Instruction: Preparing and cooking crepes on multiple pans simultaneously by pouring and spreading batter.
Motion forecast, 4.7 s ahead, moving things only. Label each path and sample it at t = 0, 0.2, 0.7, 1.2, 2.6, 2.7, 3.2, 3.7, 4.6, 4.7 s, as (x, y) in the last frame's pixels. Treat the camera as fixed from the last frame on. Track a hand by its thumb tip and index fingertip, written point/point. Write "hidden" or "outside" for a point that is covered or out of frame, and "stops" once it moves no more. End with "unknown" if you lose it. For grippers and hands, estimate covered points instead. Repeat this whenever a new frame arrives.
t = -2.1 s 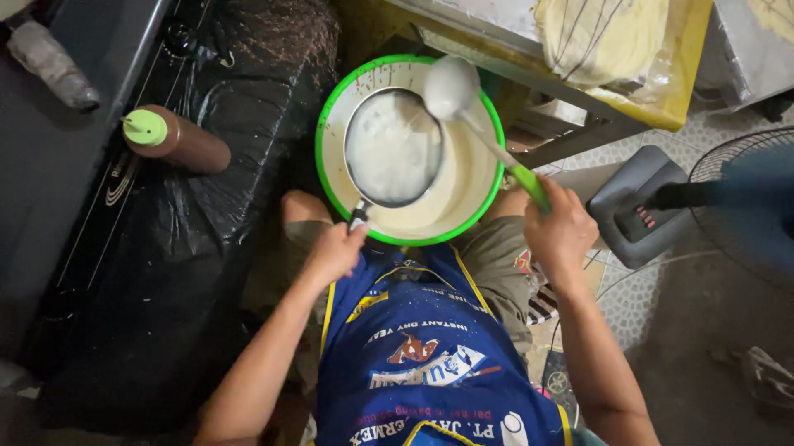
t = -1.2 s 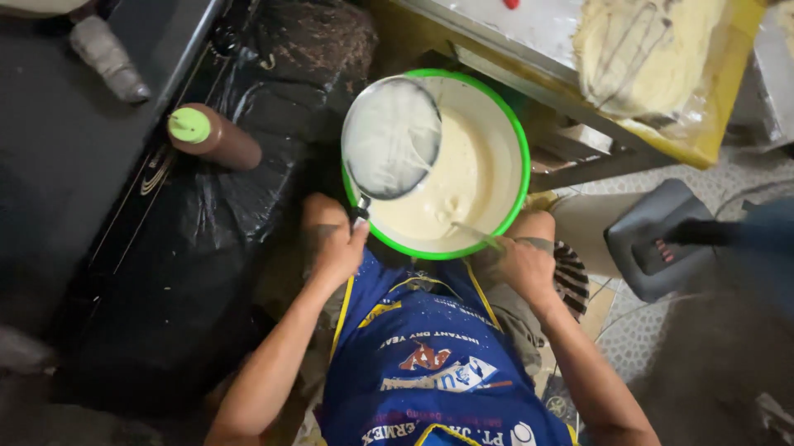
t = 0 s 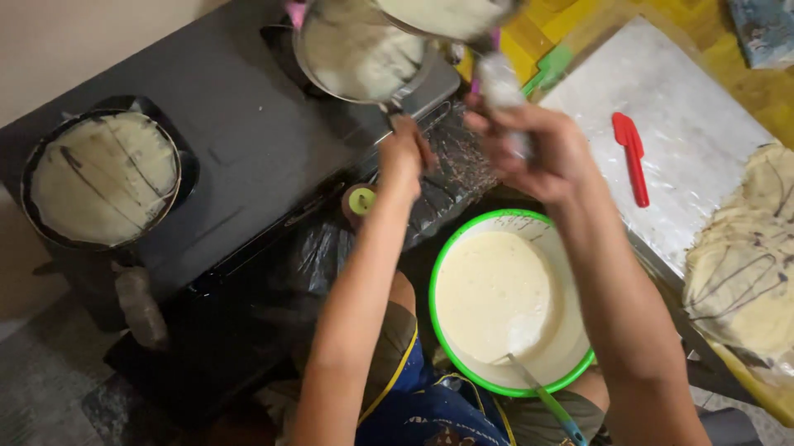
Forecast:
green frying pan with black handle: (365, 45) (336, 34) (324, 38) (327, 37) hidden hidden (326, 46) stops
dark frying pan with wrapped handle: (447, 10) (549, 47) (633, 231) (633, 238) outside outside (387, 140) (224, 254) (520, 324) (511, 309)
chocolate squeeze bottle with green cap: (360, 206) (360, 206) (360, 206) (360, 206) (360, 206) (360, 206) (363, 198) (367, 190) (598, 361) (578, 389)
crepe with chocolate lines: (447, 10) (546, 47) (621, 229) (618, 236) outside stops
crepe with chocolate lines: (365, 47) (334, 34) (313, 37) (312, 35) hidden hidden hidden hidden hidden hidden
left hand: (403, 118)/(421, 143) (382, 94)/(390, 107) (344, 98)/(359, 111) (332, 97)/(351, 112) (455, 369)/(435, 366) (468, 376)/(444, 366) (467, 315)/(451, 288) (289, 383)/(281, 382) (465, 397)/(452, 397) (459, 389)/(449, 389)
right hand: (503, 123)/(475, 104) (604, 213)/(564, 181) (655, 353)/(648, 356) (656, 374)/(619, 342) outside outside (470, 289)/(438, 295) (346, 214)/(372, 185) (585, 390)/(614, 358) (573, 418)/(593, 386)

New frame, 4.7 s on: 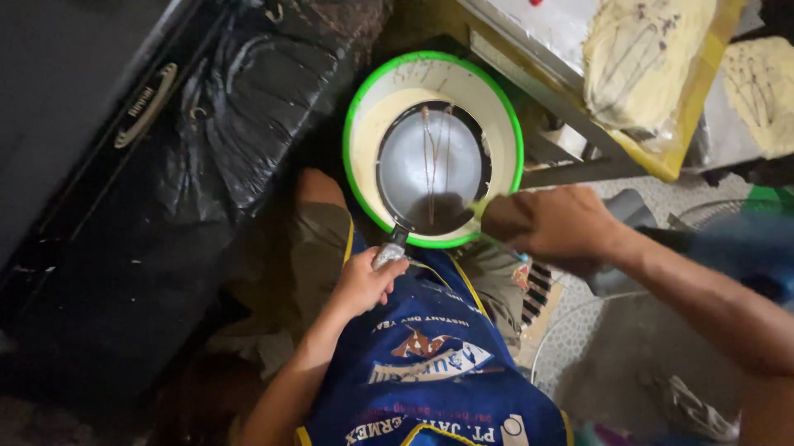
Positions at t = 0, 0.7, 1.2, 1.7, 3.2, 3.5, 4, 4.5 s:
dark frying pan with wrapped handle: (433, 168) (118, 182) (411, 117) (554, 252) (348, 134) (389, 144) (419, 150) (430, 142)
ladle with green handle: (482, 231) (482, 231) (482, 231) (482, 231) (482, 231) (480, 224) (522, 199) (508, 185)
chocolate squeeze bottle with green cap: (511, 218) (237, 59) (223, 75) stops
red spatula: outside outside outside (606, 274) outside stops
left hand: (406, 264)/(397, 268) (269, 315)/(254, 312) (391, 236)/(382, 242) (495, 306)/(477, 312) (353, 253)/(344, 265) (369, 238)/(358, 251) (364, 218)/(339, 221) (387, 200)/(377, 213)
right hand: (512, 245)/(523, 211) (250, 114)/(250, 38) (525, 32)/outside (594, 298)/(597, 287) (454, 117)/(469, 86) (507, 229)/(506, 234) (561, 224)/(563, 223) (550, 231)/(547, 205)

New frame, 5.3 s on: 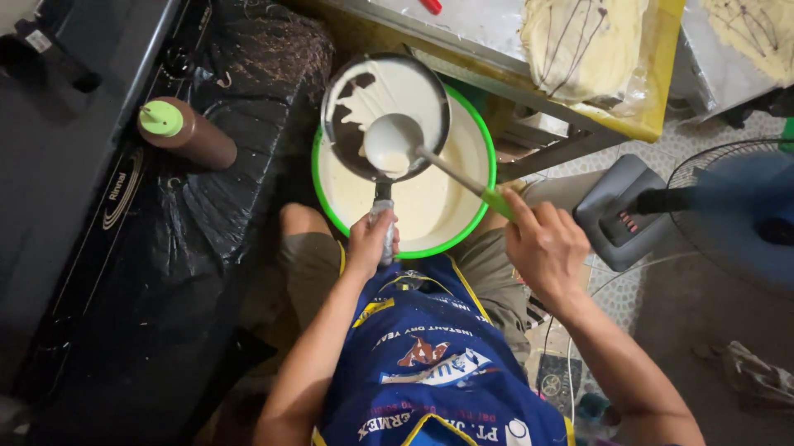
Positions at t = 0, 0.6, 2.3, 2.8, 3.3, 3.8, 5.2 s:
dark frying pan with wrapped handle: (386, 118) (437, 163) (389, 132) (372, 142) (353, 152) (334, 163) hidden
ladle with green handle: (453, 173) (483, 154) (455, 223) stops
left hand: (393, 212)/(396, 221) (399, 242)/(392, 254) (371, 219)/(365, 224) unknown
right hand: (516, 218)/(506, 194) (523, 208)/(526, 181) (488, 180)/(494, 166) outside outside (156, 274)/(167, 275) (573, 38)/(572, 32)

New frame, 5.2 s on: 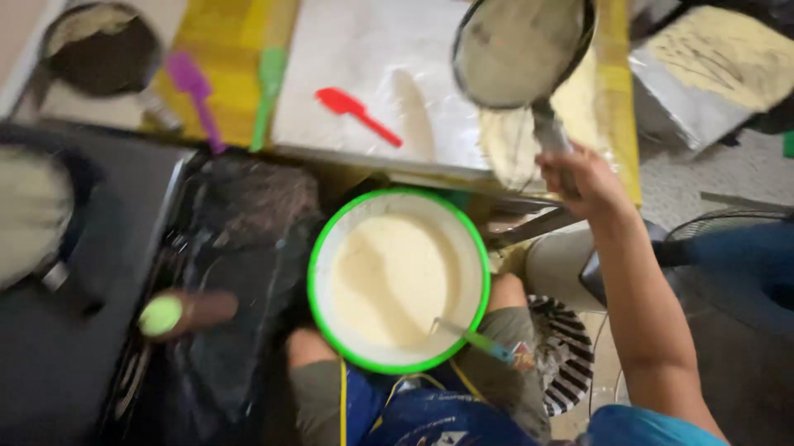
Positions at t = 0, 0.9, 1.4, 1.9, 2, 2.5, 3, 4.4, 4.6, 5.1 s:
dark frying pan with wrapped handle: (524, 43) (517, 14) (110, 337) (149, 413) (231, 369) (426, 304) (333, 302) (374, 284) (377, 283) (344, 276)
ladle with green handle: (465, 333) (465, 333) (465, 333) (465, 333) (465, 333) (465, 333) (465, 333) (484, 309) (457, 308) (420, 273)
chocolate squeeze bottle with green cap: (190, 312) (190, 312) (205, 291) (221, 267) (295, 285) (481, 347) (440, 276) (183, 331) stops
right hand: (546, 159)/(544, 153) (571, 84)/(577, 37) (306, 364)/(299, 391) (228, 274)/(239, 221) (295, 287)/(307, 229) (490, 360)/(477, 309) (411, 274)/(437, 222) (547, 316)/(539, 296) (528, 327)/(513, 302) (496, 301)/(477, 278)

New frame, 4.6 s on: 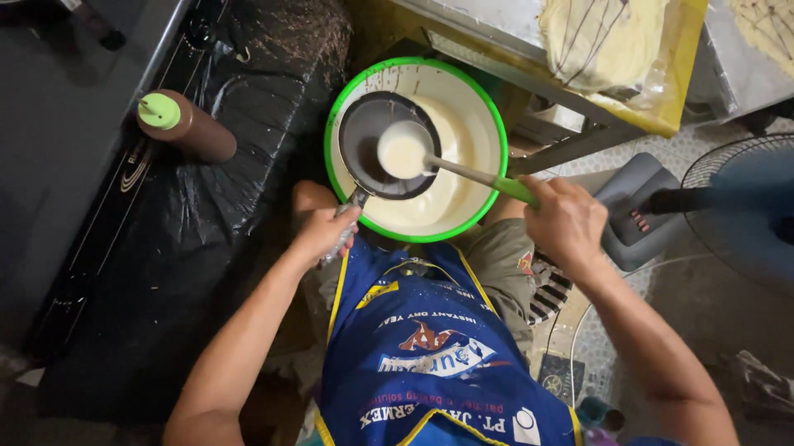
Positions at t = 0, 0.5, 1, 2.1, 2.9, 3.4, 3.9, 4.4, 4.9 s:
dark frying pan with wrapped handle: (390, 145) (358, 124) (395, 107) (401, 140) (384, 140) (358, 150) (386, 132) (359, 137) (368, 131)
ladle with green handle: (469, 172) (444, 119) (444, 161) (501, 150) (467, 217) stops
left hand: (357, 206)/(354, 229) (338, 197)/(349, 224) (393, 191)/(400, 214) (374, 223)/(353, 234) (381, 221)/(366, 234) (385, 229)/(399, 265) outside outside outside
right hand: (531, 207)/(523, 180) (509, 170)/(499, 137) (504, 204)/(498, 178) (539, 204)/(543, 182) (482, 231)/(472, 214) (418, 215)/(404, 207) (463, 210)/(449, 193) (449, 212)/(435, 196) (455, 211)/(440, 194)

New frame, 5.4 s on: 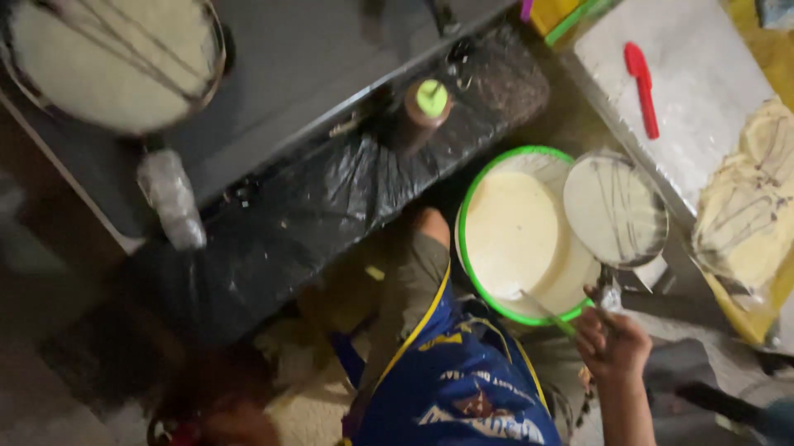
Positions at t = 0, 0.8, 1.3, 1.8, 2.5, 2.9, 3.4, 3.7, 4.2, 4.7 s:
green frying pan with black handle: hidden outside outside (683, 51) (792, 154) outside (635, 49) (390, 46) (398, 157) (579, 258)
dark frying pan with wrapped handle: (615, 209) (590, 107) outside outside outside outside outside outside hidden hidden
chocolate squeeze bottle with green cap: (422, 114) (422, 114) (422, 114) (422, 114) (422, 114) (422, 114) (422, 114) (472, 128) (560, 154) (648, 283)
crepe with chocolate lines: hidden outside outside (615, 66) (734, 128) (783, 154) (783, 154) (783, 154) hidden hidden
left hand: (253, 378)/(242, 372) outside (271, 119)/(292, 149) (603, 193)/(578, 202) (609, 284)/(588, 280) (627, 273)/(602, 264) (632, 210)/(615, 210) (401, 225)/(404, 237) (384, 285)/(390, 308) (515, 310)/(500, 330)
right hand: (612, 315)/(588, 290) (595, 222)/(574, 208) (447, 16)/(420, 10) (586, 191)/(538, 177) (760, 241)/outside outside (618, 200)/(576, 218) (470, 163)/(480, 148) (533, 160)/(557, 140) (617, 302)/(634, 265)

